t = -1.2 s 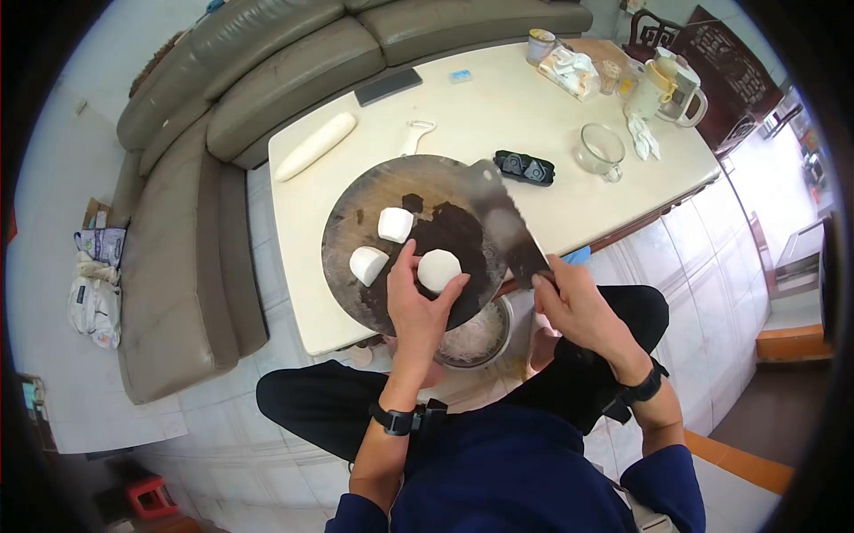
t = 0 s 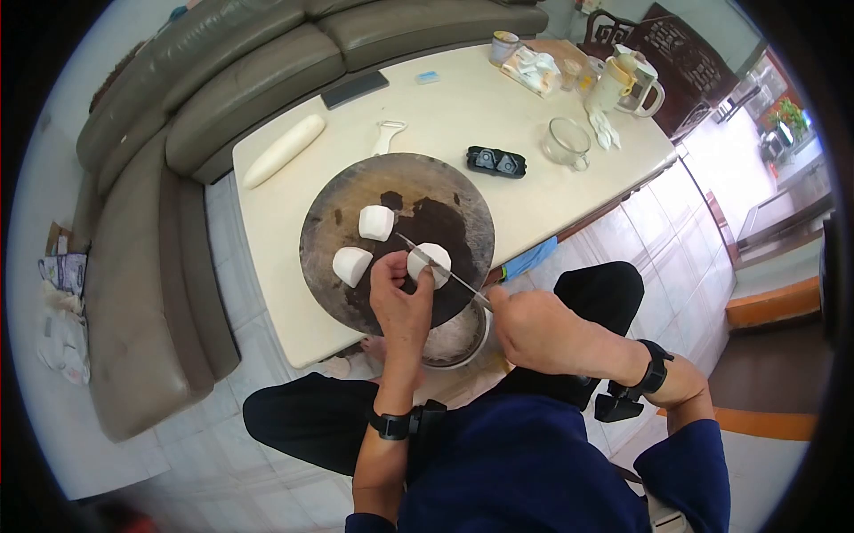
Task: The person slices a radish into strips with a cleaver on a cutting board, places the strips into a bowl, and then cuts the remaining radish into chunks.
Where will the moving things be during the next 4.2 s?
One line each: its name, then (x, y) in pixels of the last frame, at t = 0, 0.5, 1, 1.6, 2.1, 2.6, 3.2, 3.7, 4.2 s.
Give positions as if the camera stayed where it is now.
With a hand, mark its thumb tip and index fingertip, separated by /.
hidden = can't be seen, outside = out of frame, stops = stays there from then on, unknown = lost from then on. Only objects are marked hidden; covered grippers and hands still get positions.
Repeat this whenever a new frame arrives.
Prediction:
steel cleaver with black handle: (451, 274) (464, 301) (461, 294) hidden hidden hidden (448, 272) (454, 226) (461, 231)
white radish half chunk: (435, 257) hidden hidden hidden hidden hidden (414, 238) stops
left hand: (423, 270)/(403, 255) (493, 230)/(485, 187) (491, 241)/(475, 204) (497, 243)/(480, 209) (489, 240)/(472, 211) (488, 241)/(469, 213) (469, 251)/(437, 209) (455, 280)/(438, 253) (436, 278)/(402, 267)
right hand: (502, 325)/(506, 310) (497, 349)/(498, 319) (488, 343)/(487, 309) (491, 341)/(495, 320) (487, 337)/(490, 319) (488, 330)/(489, 313) (485, 293)/(481, 281) (476, 242)/(476, 250) (477, 250)/(487, 266)

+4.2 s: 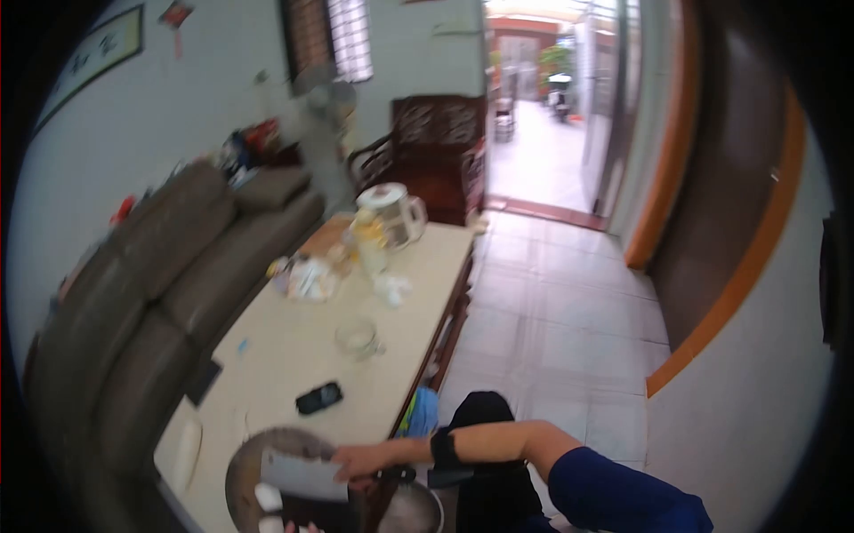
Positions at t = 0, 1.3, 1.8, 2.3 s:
steel cleaver with black handle: (315, 477) (313, 409) (320, 406) (320, 407)
white radish half chunk: hidden (267, 499) (245, 508) (248, 510)
white radish chunk: (271, 525) (248, 477) stops
left hand: (311, 523)/(292, 523) (277, 494)/(240, 483) (250, 504)/(221, 490) (316, 472)/(294, 461)
right hand: (335, 482)/(353, 486) (337, 420)/(335, 426) (341, 413)/(339, 420) (340, 413)/(339, 420)

